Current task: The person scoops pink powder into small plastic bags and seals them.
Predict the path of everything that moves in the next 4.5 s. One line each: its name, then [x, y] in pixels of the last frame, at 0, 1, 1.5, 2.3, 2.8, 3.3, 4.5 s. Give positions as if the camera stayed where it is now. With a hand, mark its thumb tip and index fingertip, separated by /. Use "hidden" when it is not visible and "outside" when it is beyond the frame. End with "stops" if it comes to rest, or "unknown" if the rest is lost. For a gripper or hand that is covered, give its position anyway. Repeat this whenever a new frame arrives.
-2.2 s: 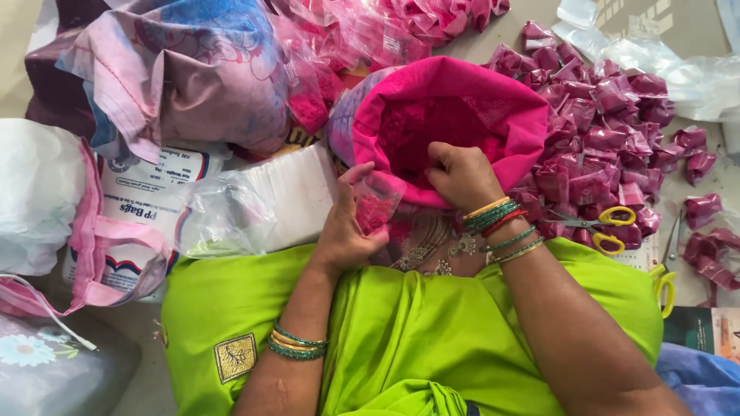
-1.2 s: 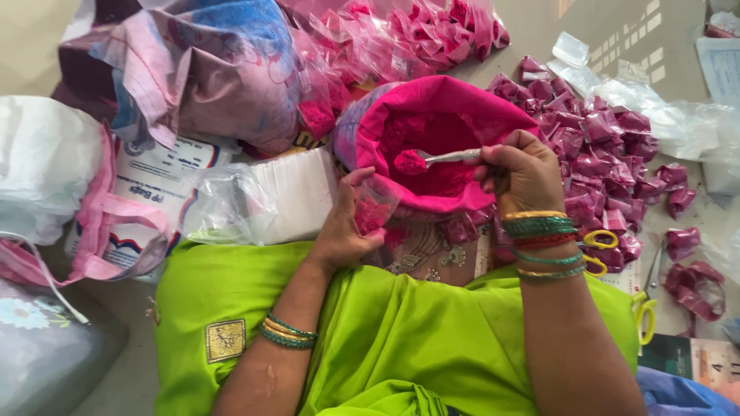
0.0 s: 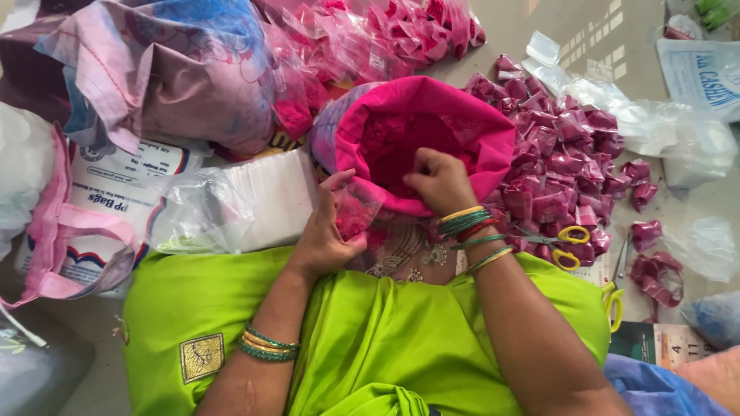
small clear plastic bag of pink powder: [355, 209] [351, 208] [350, 208] [366, 197] [363, 202] [374, 202] [379, 203]
left hand: [366, 236]/[349, 172] [364, 233]/[342, 169] [365, 233]/[342, 169] [335, 202]/[338, 170] [325, 193]/[347, 199] [353, 209]/[371, 189] [388, 241]/[390, 206]
right hand: [408, 179]/[419, 176] [408, 200]/[413, 201] [435, 167]/[448, 172] [394, 217]/[395, 209] [389, 216]/[384, 207] [396, 195]/[388, 197] [402, 204]/[391, 195]

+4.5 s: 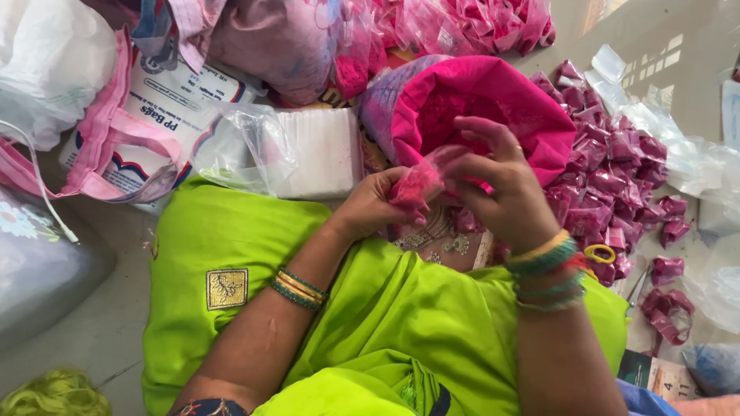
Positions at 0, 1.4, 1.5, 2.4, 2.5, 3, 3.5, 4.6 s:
small clear plastic bag of pink powder: [419, 183] [391, 172] [392, 171] [375, 158] [371, 149] [379, 145] [390, 156] [414, 170]
left hand: [420, 222]/[428, 188] [400, 193]/[402, 161] [399, 195]/[403, 163] [356, 154]/[392, 152] [335, 138]/[386, 141] [399, 178]/[389, 138] [403, 189]/[386, 150] [409, 205]/[404, 169]
right hand: [453, 187]/[446, 175] [461, 161]/[456, 146] [475, 142]/[479, 131] [447, 142]/[457, 133] [452, 138]/[465, 131] [448, 151]/[457, 150] [504, 146]/[514, 148] [463, 205]/[468, 199]

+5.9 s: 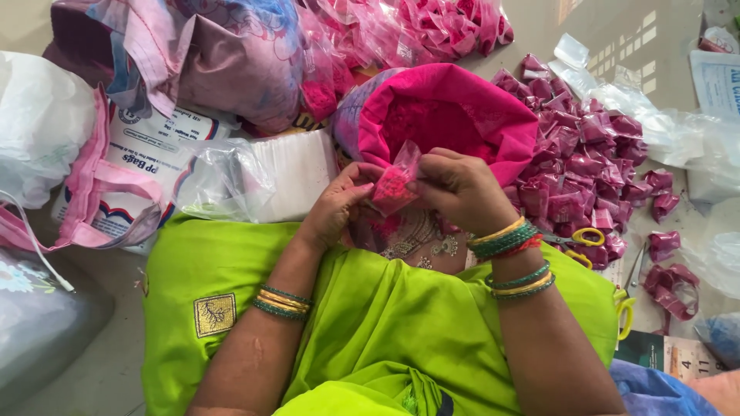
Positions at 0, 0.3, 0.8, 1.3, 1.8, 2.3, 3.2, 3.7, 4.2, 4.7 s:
small clear plastic bag of pink powder: [394, 184] [407, 186] [414, 188] [410, 191] [402, 201] [442, 150] hidden hidden hidden hidden
left hand: [369, 182]/[382, 175] [370, 198]/[374, 201] [366, 198]/[366, 196] [402, 245]/[407, 188] [400, 224]/[408, 203] [345, 168]/[386, 169] [346, 167]/[353, 172] [244, 179]/[246, 177] [257, 188]/[244, 188] [249, 184]/[238, 183]
right hand: [413, 187]/[423, 182] [435, 190]/[436, 182] [456, 195]/[466, 188] [438, 200]/[444, 193] [425, 216]/[422, 179] [471, 147]/[468, 142] [557, 6]/[551, 2] [492, 163]/[491, 145] [584, 143]/[553, 113] [583, 138]/[554, 120]

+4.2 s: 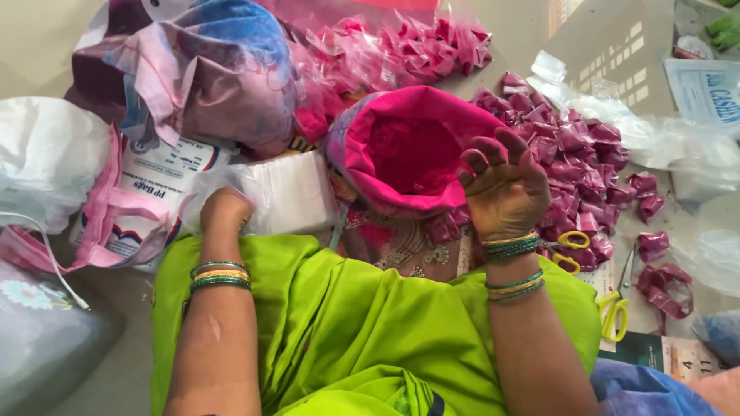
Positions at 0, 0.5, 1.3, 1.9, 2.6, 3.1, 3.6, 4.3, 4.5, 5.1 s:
small clear plastic bag with printed label: hidden hidden hidden [368, 208] [400, 182] [353, 216] [359, 221] [375, 219] stops
left hand: [251, 208]/[239, 209] [245, 205]/[234, 204] [240, 201]/[233, 202] [364, 203]/[356, 208] [365, 208]/[372, 203] [351, 201]/[348, 211] [358, 203]/[350, 209] [383, 241]/[376, 195] [389, 257]/[395, 189] [379, 236]/[387, 187]
right hand: [534, 155]/[504, 129] [534, 150]/[507, 135] [527, 147]/[499, 134] [443, 173]/[426, 138] [434, 164]/[438, 166] [378, 216]/[347, 203] [386, 234]/[373, 230] [391, 250]/[370, 229] [391, 254]/[376, 239] [401, 217]/[387, 205]

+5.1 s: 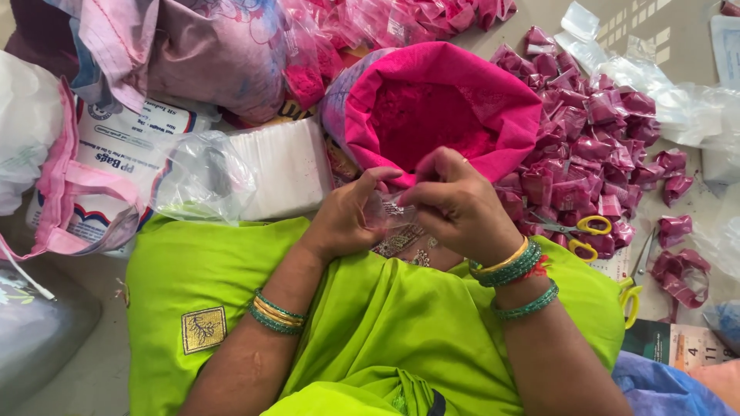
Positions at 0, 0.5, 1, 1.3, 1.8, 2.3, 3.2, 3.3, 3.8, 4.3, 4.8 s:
small metal spoon: hidden hidden hidden hidden hidden hidden [424, 143] [426, 143] [439, 131] hidden hidden
small clear plastic bag with printed label: [388, 210] [385, 205] [386, 200] [372, 185] [347, 175] [351, 177] [355, 176] [356, 176] [363, 172] stops
left hand: [386, 224]/[396, 169] [386, 227]/[394, 167] [383, 226]/[391, 163] [376, 209]/[370, 147] [360, 194]/[334, 132] [362, 200]/[345, 137] [366, 195]/[343, 140] [366, 197]/[348, 137] stops
right hand: [416, 209]/[400, 196] [400, 208]/[401, 164] [411, 196]/[406, 188] [446, 152]/[451, 128] [426, 148]/[443, 145] [422, 149]/[433, 148] [456, 133]/[469, 137] [466, 132]/[476, 135] [504, 115]/[510, 116] [388, 198]/[409, 203] [430, 143]/[444, 149]

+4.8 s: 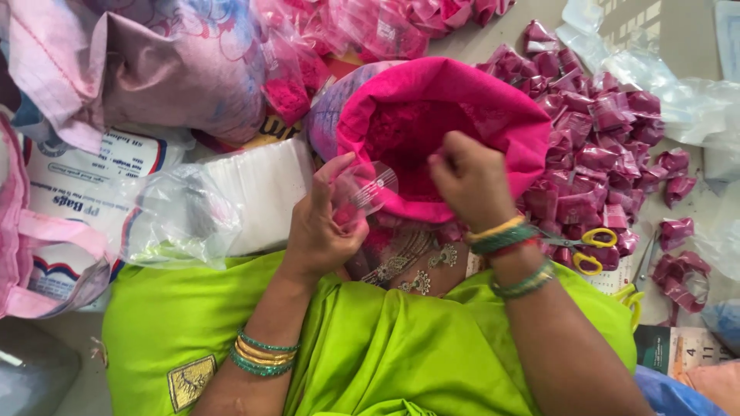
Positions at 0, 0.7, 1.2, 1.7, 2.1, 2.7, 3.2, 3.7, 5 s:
small metal spoon: hidden [422, 161] [427, 148] [423, 155] [421, 158] [418, 161] [417, 164] [420, 149] hidden
small clear plastic bag with printed label: [363, 193] [344, 187] [354, 192] [354, 190] [353, 197] [347, 189] [350, 188] [348, 186] [340, 186]
left hand: [362, 214]/[345, 154] [353, 207]/[323, 151] [352, 209]/[325, 154] [354, 211]/[334, 154] [353, 215]/[330, 152] [351, 207]/[315, 153] [354, 207]/[318, 154] [350, 208]/[323, 146] [349, 200]/[311, 144]
right hand: [433, 156]/[449, 162] [436, 147]/[451, 153] [485, 136]/[497, 143] [493, 138]/[505, 144] [380, 225]/[389, 219] [418, 156]/[431, 155] [426, 153]/[440, 158] [469, 140]/[479, 144] [425, 155]/[436, 156]

